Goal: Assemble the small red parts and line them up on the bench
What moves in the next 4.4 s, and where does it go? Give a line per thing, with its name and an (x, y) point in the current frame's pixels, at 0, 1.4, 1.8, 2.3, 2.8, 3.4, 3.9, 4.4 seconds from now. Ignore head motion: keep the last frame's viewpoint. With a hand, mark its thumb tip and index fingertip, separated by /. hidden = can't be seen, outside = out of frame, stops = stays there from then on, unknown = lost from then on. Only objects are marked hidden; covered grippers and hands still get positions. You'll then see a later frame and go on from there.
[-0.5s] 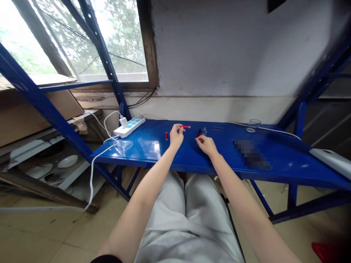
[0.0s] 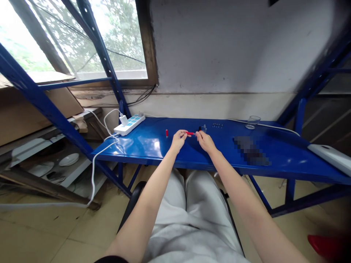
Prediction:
small red cap: (189, 134) (185, 131) (190, 134) (190, 137) (194, 136) (201, 133) stops
small clear plastic insert: (194, 134) (192, 132) hidden hidden hidden hidden hidden (206, 135)
right hand: (197, 133)/(196, 138) (197, 134)/(195, 133) (193, 136)/(191, 134) (190, 139)/(189, 139) (194, 138)/(193, 138) (201, 136)/(202, 138) (200, 136)/(201, 138) (206, 136)/(205, 136)

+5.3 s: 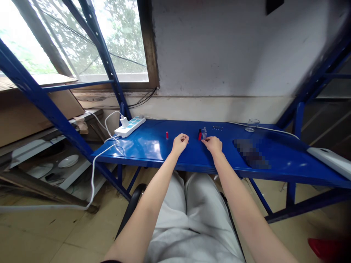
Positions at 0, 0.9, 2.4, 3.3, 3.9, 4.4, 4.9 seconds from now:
small red cap: (167, 134) hidden (187, 139) (188, 137) (185, 135) (199, 138) (199, 140)
small clear plastic insert: (167, 139) hidden hidden hidden (197, 134) (204, 140) (204, 141)
left hand: (188, 139)/(189, 139) (175, 126)/(175, 124) (187, 135)/(188, 137) (186, 135)/(187, 135) (188, 135)/(187, 136) (201, 140)/(199, 143) (202, 143)/(198, 143)
right hand: (203, 140)/(205, 142) (202, 138)/(200, 137) (192, 140)/(191, 142) (192, 140)/(190, 136) (200, 138)/(199, 137) (203, 142)/(204, 144) (203, 143)/(205, 143)

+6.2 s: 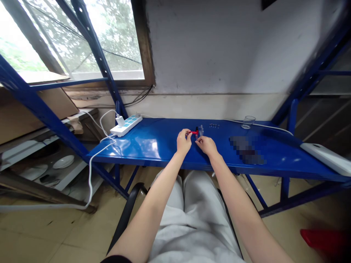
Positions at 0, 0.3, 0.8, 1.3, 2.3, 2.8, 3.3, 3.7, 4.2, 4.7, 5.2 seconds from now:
small red cap: (194, 133) (195, 134) (194, 133) (192, 133) (195, 135) (194, 135) (190, 133) (169, 129) (166, 133) stops
small clear plastic insert: (197, 139) (196, 139) (198, 138) (196, 137) hidden hidden hidden hidden (166, 137) stops
left hand: (190, 134)/(191, 133) (192, 135)/(193, 134) (190, 134)/(191, 133) (194, 136)/(191, 131) (192, 134)/(195, 132) (195, 135)/(193, 134) (194, 136)/(193, 137) (171, 133)/(170, 135) (167, 137)/(165, 138) (174, 132)/(172, 131) (195, 138)/(199, 130)
right hand: (197, 142)/(198, 143) (196, 142)/(197, 143) (197, 141)/(198, 142) (196, 142)/(197, 144) (195, 139)/(196, 139) (195, 139)/(195, 138) (193, 140)/(193, 135) (194, 139)/(193, 134) (204, 127)/(204, 125) (204, 139)/(204, 138) (202, 139)/(203, 138)

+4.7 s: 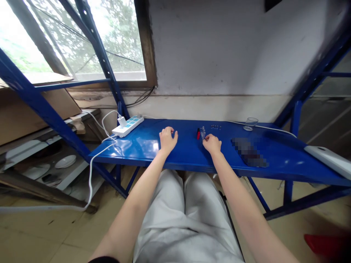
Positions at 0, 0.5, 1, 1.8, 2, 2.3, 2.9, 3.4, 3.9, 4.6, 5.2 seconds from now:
small red cap: (198, 135) (197, 136) (195, 136) (195, 135) (195, 135) (195, 136) (197, 137) (197, 139) (175, 133) (170, 135) (171, 135)
small clear plastic insert: hidden hidden (203, 138) (200, 138) (200, 138) (200, 138) hidden hidden (175, 137) (170, 138) (171, 138)
left hand: (175, 133)/(174, 132) (197, 139)/(201, 132) (192, 137)/(193, 136) (191, 135)/(192, 134) (191, 135)/(192, 134) (191, 135)/(192, 134) (197, 139)/(199, 134) (195, 138)/(197, 137) (176, 130)/(176, 129) (170, 132)/(170, 132) (171, 132)/(171, 132)
right hand: (206, 140)/(206, 139) (204, 140)/(205, 140) (203, 139)/(204, 139) (200, 140)/(201, 142) (200, 140)/(201, 142) (202, 140)/(202, 141) (199, 139)/(201, 141) (197, 141)/(198, 143) (194, 140)/(194, 140) stops

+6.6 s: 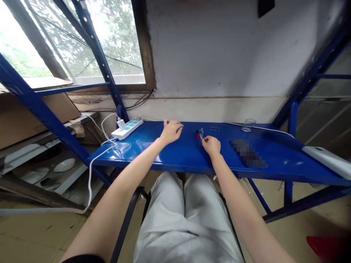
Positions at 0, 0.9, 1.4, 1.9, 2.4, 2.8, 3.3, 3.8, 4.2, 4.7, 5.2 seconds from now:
small red cap: (197, 137) (197, 137) (191, 137) (191, 138) (192, 138) (193, 136) (196, 139) (194, 140) (176, 135) (174, 136) (173, 137)
small clear plastic insert: (201, 137) (201, 137) (202, 138) (201, 138) (196, 140) (197, 140) (190, 139) (182, 139) (176, 139) (174, 140) (173, 140)
left hand: (181, 128)/(184, 128) (195, 137)/(197, 137) (188, 137)/(188, 137) (188, 138)/(188, 137) (187, 137)/(188, 137) (190, 139)/(191, 131) (192, 142)/(196, 136) (193, 139)/(194, 139) (176, 132)/(176, 131) (173, 133)/(174, 132) (173, 133)/(173, 133)
right hand: (203, 139)/(204, 143) (203, 141)/(204, 141) (201, 140)/(203, 140) (201, 139)/(202, 140) (199, 142)/(198, 143) (198, 142)/(199, 143) (197, 141)/(199, 142) (196, 142)/(196, 143) stops

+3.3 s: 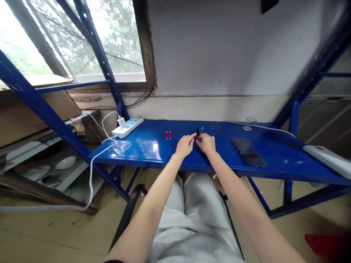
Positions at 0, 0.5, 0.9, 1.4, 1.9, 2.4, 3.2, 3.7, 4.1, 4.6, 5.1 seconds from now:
small red cap: (196, 137) (195, 139) (177, 133) (174, 135) stops
small clear plastic insert: (190, 138) (183, 137) (177, 137) (174, 138) (174, 138) (174, 138) (174, 138) (174, 138) hidden hidden hidden
small black cap: hidden (198, 131) (198, 131) (198, 131) (198, 131) (198, 131) (198, 131) (194, 135) (186, 136) stops
left hand: (193, 140)/(197, 134) (194, 138)/(195, 137) (177, 131)/(177, 130) (174, 131)/(174, 131) (174, 132)/(174, 131) (182, 123)/(184, 122) (198, 137)/(200, 130) (193, 136)/(194, 136) (187, 136)/(187, 135) stops
right hand: (198, 140)/(199, 141) (196, 140)/(197, 141) (195, 139)/(195, 137) (195, 139)/(195, 139) (195, 139)/(195, 140) (199, 137)/(198, 139) (207, 138)/(206, 137) (201, 139)/(200, 137) (199, 138)/(199, 136) (199, 138)/(198, 136) (201, 134)/(200, 134)

